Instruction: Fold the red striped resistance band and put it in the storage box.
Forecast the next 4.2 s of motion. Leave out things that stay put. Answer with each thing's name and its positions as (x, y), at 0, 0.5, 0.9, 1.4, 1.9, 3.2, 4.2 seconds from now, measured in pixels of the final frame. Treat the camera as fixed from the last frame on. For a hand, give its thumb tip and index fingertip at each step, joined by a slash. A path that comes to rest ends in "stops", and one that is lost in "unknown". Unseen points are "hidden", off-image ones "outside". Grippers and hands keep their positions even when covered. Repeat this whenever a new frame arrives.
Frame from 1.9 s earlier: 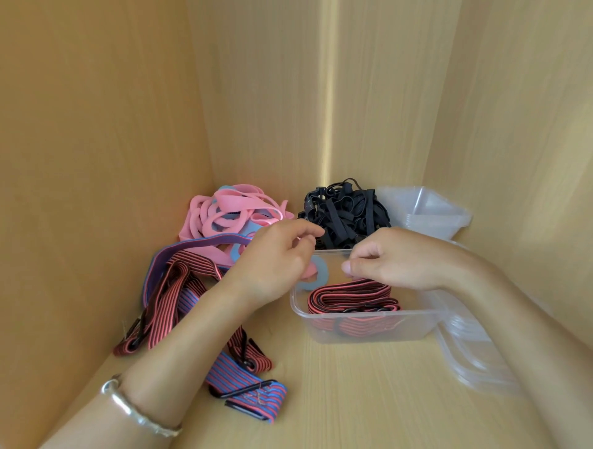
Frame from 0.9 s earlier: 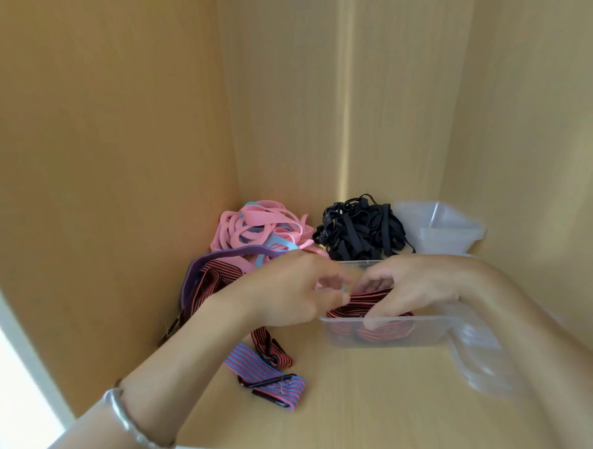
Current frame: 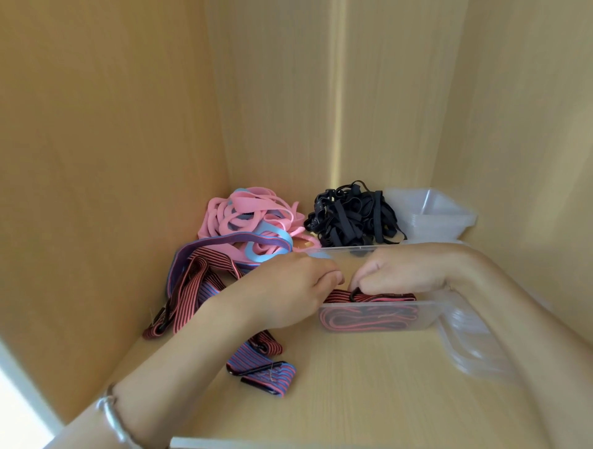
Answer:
folded red and black striped band: (369, 310) (372, 322) (361, 294) (358, 294) (363, 300) stops
clear plastic storage box: (377, 301) (389, 314) (372, 286) (367, 284) (373, 287) (367, 286) (367, 286)
long red and black striped band: (195, 282) (195, 282) (195, 282) (195, 282) (195, 282) (223, 284) (243, 125)
left hand: (338, 269)/(337, 280) (356, 260)/(339, 284) (347, 240)/(329, 264) (344, 244)/(344, 271) (353, 241)/(330, 279) (211, 273)/(226, 258) (212, 178)/(214, 193)
right hand: (361, 287)/(359, 297) (352, 297)/(342, 311) (340, 264)/(355, 297) (363, 315)/(368, 304) (352, 275)/(373, 286) (227, 239)/(255, 250) (253, 128)/(266, 128)

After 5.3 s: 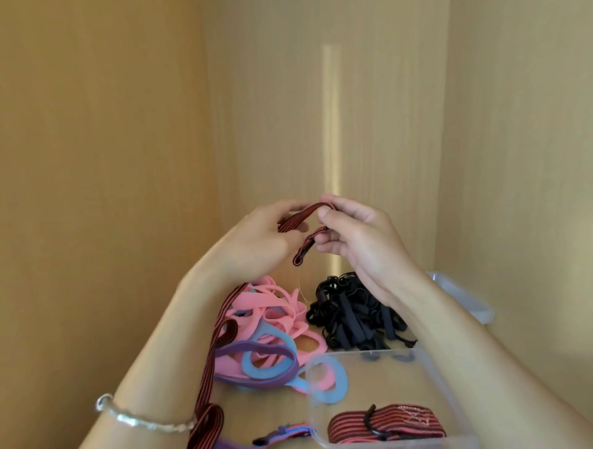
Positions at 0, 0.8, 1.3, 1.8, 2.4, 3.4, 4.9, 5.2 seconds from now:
long red and black striped band: (304, 217) (311, 219) (297, 216) (327, 217) (331, 242) (312, 230) stops
left hand: (310, 232)/(325, 215) (328, 247)/(319, 214) (270, 213)/(281, 223) (290, 223)/(313, 217) (315, 235)/(324, 235) (309, 231)/(300, 233) (291, 233)/(311, 214) (285, 230)/(308, 206)
right hand: (316, 210)/(313, 195) (311, 227)/(308, 220) (327, 249)/(319, 214) (358, 200)/(356, 188) (336, 207)/(337, 205) (315, 236)/(313, 220) (318, 234)/(318, 220) (323, 232)/(317, 214)

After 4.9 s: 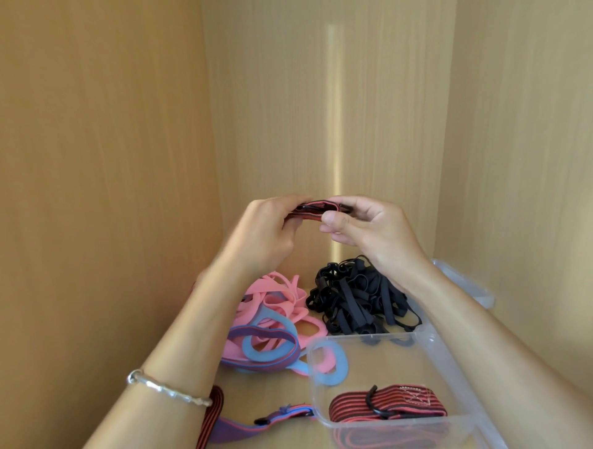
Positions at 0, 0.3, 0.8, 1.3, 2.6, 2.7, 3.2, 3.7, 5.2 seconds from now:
long red and black striped band: (315, 209) (312, 209) (310, 211) (313, 211) (306, 206) (317, 202) (330, 201) (312, 234) (317, 256)
left hand: (293, 215)/(313, 196) (287, 212)/(310, 188) (286, 212)/(312, 187) (316, 214)/(319, 193) (304, 204)/(325, 207) (313, 200)/(337, 198) (316, 202)/(338, 224) (318, 234)/(330, 216) (293, 253)/(307, 227)
right hand: (321, 216)/(322, 201) (326, 214)/(321, 195) (322, 221)/(317, 197) (327, 223)/(318, 194) (314, 221)/(311, 194) (310, 226)/(309, 212) (325, 218)/(317, 211) (327, 227)/(307, 206) (345, 271)/(335, 267)

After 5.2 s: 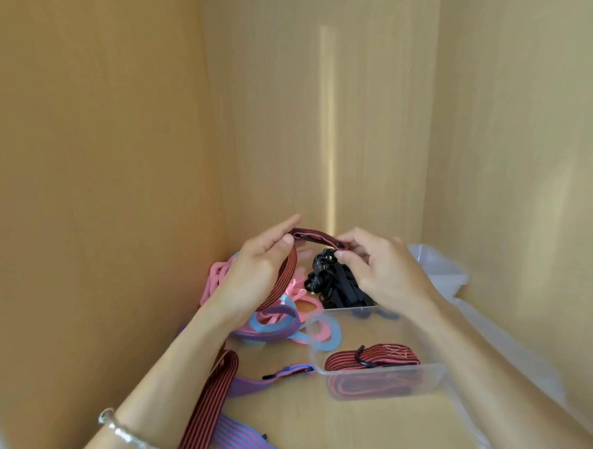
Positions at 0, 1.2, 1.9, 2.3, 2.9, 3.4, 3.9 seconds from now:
long red and black striped band: (313, 238) (291, 267) (293, 257) (309, 270) (311, 272) (298, 271) (290, 279)
left hand: (293, 235)/(304, 213) (283, 256)/(281, 231) (305, 264)/(313, 266) (310, 276)/(323, 270) (314, 281)/(324, 257) (281, 250)/(286, 240) (272, 251)/(281, 235)
right hand: (338, 251)/(329, 247) (305, 288)/(302, 283) (306, 270)/(319, 288) (306, 263)/(309, 246) (322, 249)/(323, 249) (307, 276)/(308, 264) (285, 301)/(289, 266)

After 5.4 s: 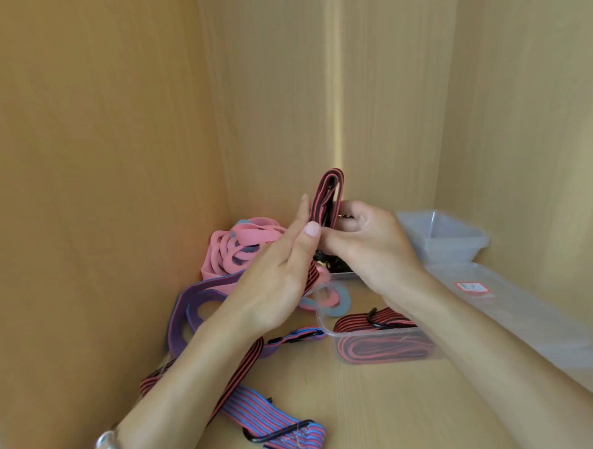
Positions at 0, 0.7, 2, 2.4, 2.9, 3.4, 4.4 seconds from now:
long red and black striped band: (326, 202) (316, 215) (310, 221) (319, 210) (342, 200) (308, 84) (343, 11)
left hand: (320, 217)/(316, 191) (296, 223)/(318, 199) (293, 220)/(306, 180) (301, 219)/(321, 186) (310, 237)/(339, 180) (284, 164)/(286, 167) (336, 173)/(329, 157)
right hand: (303, 231)/(310, 216) (315, 222)/(311, 193) (296, 247)/(298, 227) (304, 224)/(306, 215) (325, 203)/(324, 198) (291, 90)/(289, 98) (322, 18)/(319, 30)

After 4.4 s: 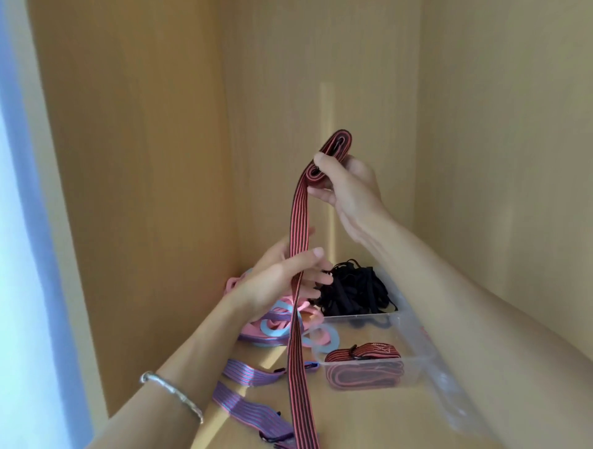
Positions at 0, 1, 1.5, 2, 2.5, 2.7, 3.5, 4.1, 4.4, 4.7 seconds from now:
long red and black striped band: (328, 157) (339, 273) (337, 285) (327, 284) (313, 287) (316, 287) (309, 302) (315, 300) (324, 289) (320, 292)
left hand: (324, 251)/(321, 236) (324, 286)/(340, 302) (323, 297)/(336, 285) (312, 297)/(318, 275) (297, 284)/(298, 264) (291, 286)/(310, 269) (307, 292)/(311, 268) (318, 285)/(318, 287) (324, 290)/(329, 273) (311, 294)/(335, 290)
right hand: (316, 157)/(314, 165) (326, 276)/(331, 269) (322, 287)/(333, 255) (330, 276)/(336, 270) (315, 297)/(329, 291) (319, 294)/(332, 287) (310, 301)/(316, 307) (313, 306)/(324, 298) (322, 289)/(334, 286) (321, 293)/(328, 283)

